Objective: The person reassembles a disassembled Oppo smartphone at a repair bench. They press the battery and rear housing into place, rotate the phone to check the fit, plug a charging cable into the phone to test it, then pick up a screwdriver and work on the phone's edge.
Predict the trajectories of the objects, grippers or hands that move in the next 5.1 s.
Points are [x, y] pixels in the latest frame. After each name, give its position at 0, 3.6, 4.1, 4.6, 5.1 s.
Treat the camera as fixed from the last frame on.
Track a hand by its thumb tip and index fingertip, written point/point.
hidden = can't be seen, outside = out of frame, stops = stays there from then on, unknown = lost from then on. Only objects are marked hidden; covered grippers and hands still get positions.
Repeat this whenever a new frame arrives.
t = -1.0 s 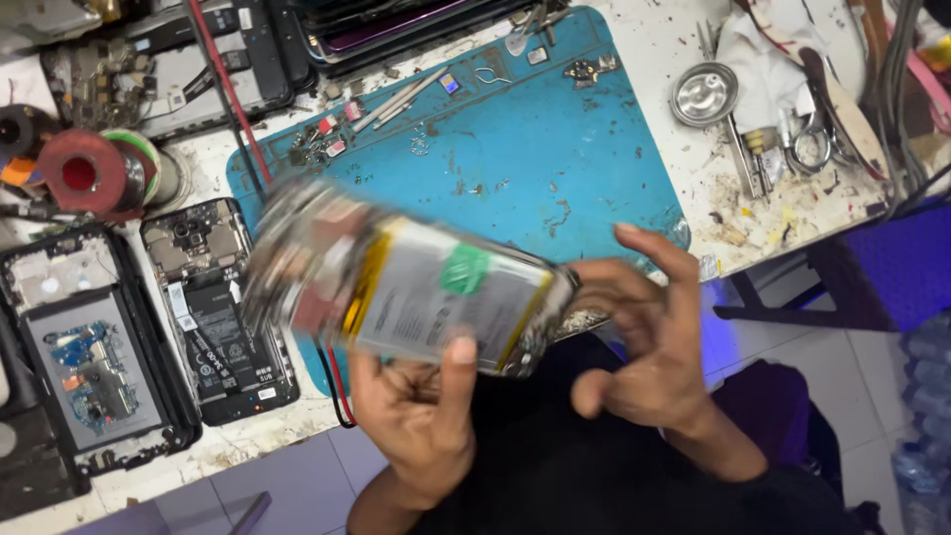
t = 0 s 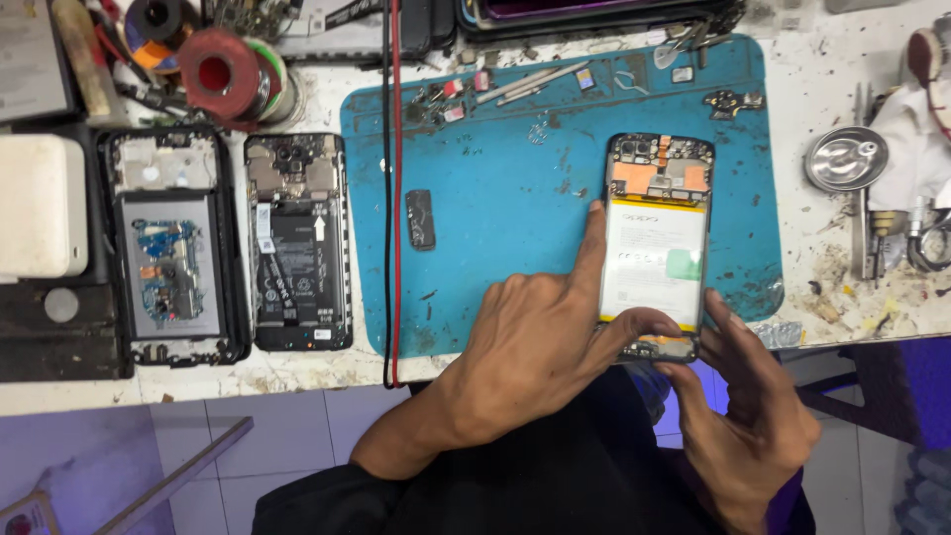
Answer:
opened Oppo smartphone with white battery: [655, 247] [586, 254] stops
right hand: [665, 358]/[732, 309] outside outside outside unknown

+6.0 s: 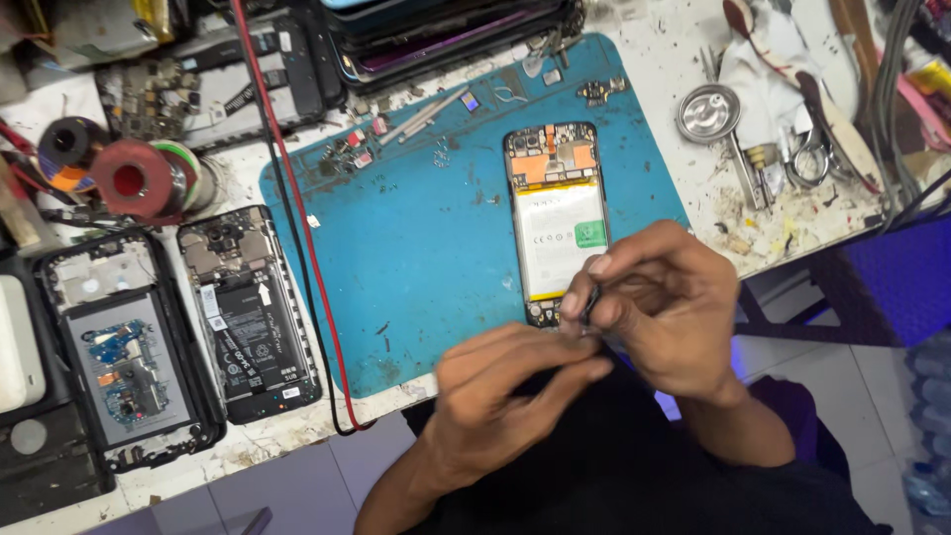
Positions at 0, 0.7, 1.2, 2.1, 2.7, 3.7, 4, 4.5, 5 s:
small black speaker module: [590, 308] [594, 304] [593, 290] [587, 276] stops
left hand: [593, 369]/[576, 349] [565, 326]/[548, 287] [575, 311]/[566, 269] [562, 273]/[551, 252] [550, 273]/[555, 252] [547, 266]/[553, 251] [543, 263]/[551, 248] [556, 262]/[551, 244] [561, 263]/[549, 244]
right hand: [593, 299]/[597, 263] [607, 316]/[628, 275] [602, 307]/[615, 265] [611, 311]/[611, 290] [610, 325]/[610, 298] [604, 313]/[608, 291] [607, 314]/[610, 294] [616, 326]/[617, 287] [616, 324]/[620, 281]

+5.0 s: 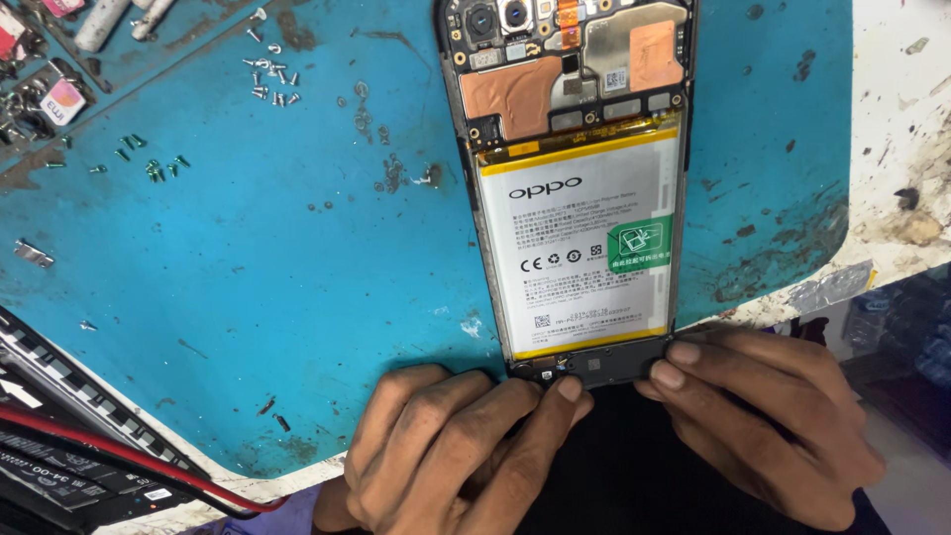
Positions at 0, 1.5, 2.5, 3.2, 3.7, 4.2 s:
small black speaker module: [617, 363] [598, 352] [596, 360] [591, 358] [602, 355] [595, 364]
left hand: [585, 387]/[569, 386] [537, 399]/[551, 375] [535, 387]/[551, 382] [519, 397]/[532, 385] [529, 388]/[536, 377] [549, 404]/[534, 394]
right hand: [647, 393]/[668, 372] [627, 377]/[665, 360] [639, 378]/[651, 361] [632, 382]/[653, 358] [644, 391]/[675, 351] [632, 389]/[677, 361]

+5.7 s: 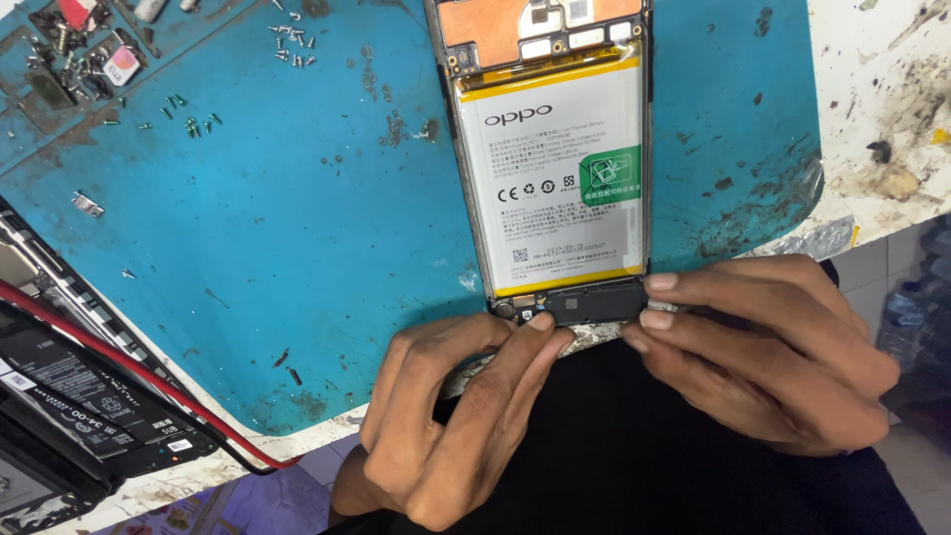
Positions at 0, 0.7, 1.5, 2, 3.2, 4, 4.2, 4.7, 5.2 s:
opened Oppo smartphone with white battery: [548, 140] [548, 140] [548, 140] [548, 140] [548, 140] [548, 140] [548, 140] [558, 154] [608, 164]
left hand: [558, 331]/[530, 316] [559, 331]/[532, 314] [569, 336]/[544, 317] [560, 336]/[538, 316] [560, 333]/[526, 313] [576, 319]/[551, 310] [561, 360]/[492, 321] outside/[436, 336] [615, 500]/[540, 329]
right hand: [630, 343]/[663, 315] [628, 336]/[659, 313] [626, 334]/[655, 314] [629, 341]/[649, 317] [614, 335]/[653, 309] [626, 326]/[636, 309] [605, 328]/[656, 302] [569, 401]/[720, 319] [600, 335]/[856, 304]

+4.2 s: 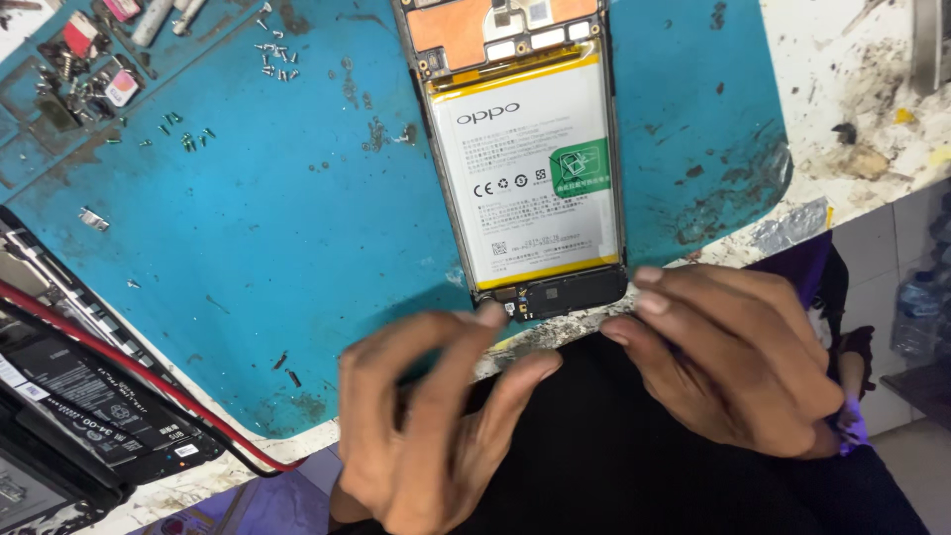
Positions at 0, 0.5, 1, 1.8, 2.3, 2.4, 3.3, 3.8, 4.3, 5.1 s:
opened Oppo smartphone with white battery: [519, 137] [538, 148] [589, 157] [657, 145] [457, 328] [444, 316] [417, 280] [410, 270] stops
small black speaker module: [575, 290] [575, 290] [575, 290] [575, 290] [575, 290] [575, 290] [543, 218] [534, 201] [538, 204] [551, 200]
left hand: [552, 346]/[479, 306] [614, 532]/[427, 324] [610, 480]/[523, 310] [650, 268]/[833, 102] [550, 378]/[481, 274] [534, 365]/[451, 264] [566, 391]/[490, 244] [570, 392]/[500, 210] [569, 395]/[503, 213] [582, 374]/[511, 194]
right hand: [597, 315]/[640, 284] [564, 389]/[701, 295] [592, 323]/[827, 270] [674, 325]/outside [624, 402]/[675, 307] [614, 385]/[643, 272] [573, 269]/[535, 203] [552, 272]/[540, 210] [569, 275]/[546, 226] [565, 252]/[569, 168]

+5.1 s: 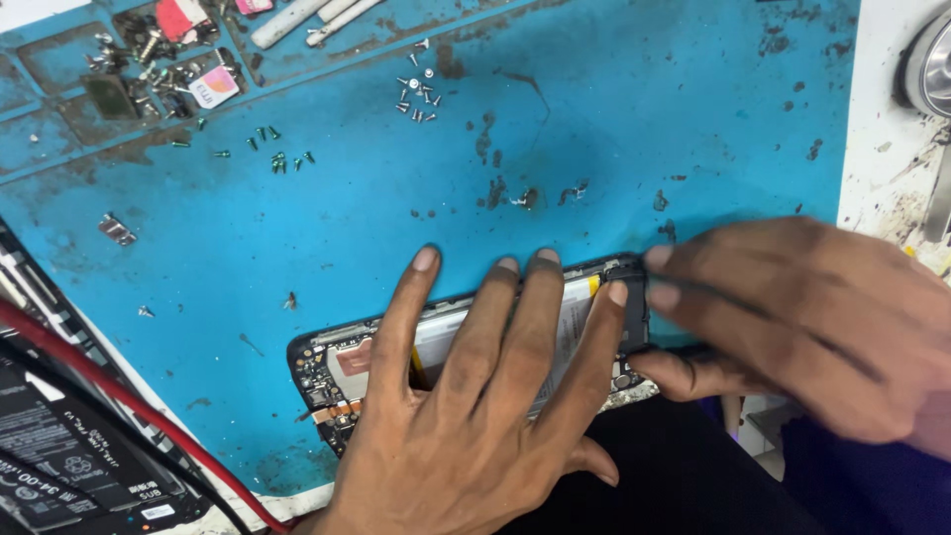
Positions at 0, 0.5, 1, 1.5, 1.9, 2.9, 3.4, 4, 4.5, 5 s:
opened Oppo smartphone with white battery: [473, 354] [473, 354] [470, 354] [472, 358] [456, 377] [492, 386] [497, 379] [498, 377] [483, 377] [485, 373]
small black speaker module: [632, 308] [630, 306] [631, 307] [632, 311] [613, 316] stops
metal tweezers: hidden hidden hidden hidden hidden hidden hidden [746, 485] [657, 476] [640, 462]
left hand: [636, 473]/[602, 300] [630, 432]/[601, 307] [629, 415]/[600, 305] [628, 423]/[598, 310] [605, 407]/[603, 317] [611, 413]/[606, 330] [619, 403]/[607, 320] [594, 415]/[596, 318] [577, 403]/[585, 321] [576, 402]/[588, 320]
right hand: [634, 356]/[667, 291] [628, 332]/[654, 264] [633, 327]/[666, 270] [633, 325]/[653, 264] [732, 455]/[752, 414] [950, 300]/outside [865, 342]/[922, 337] [693, 464]/[737, 451] [616, 441]/[651, 444] [609, 436]/[640, 442]

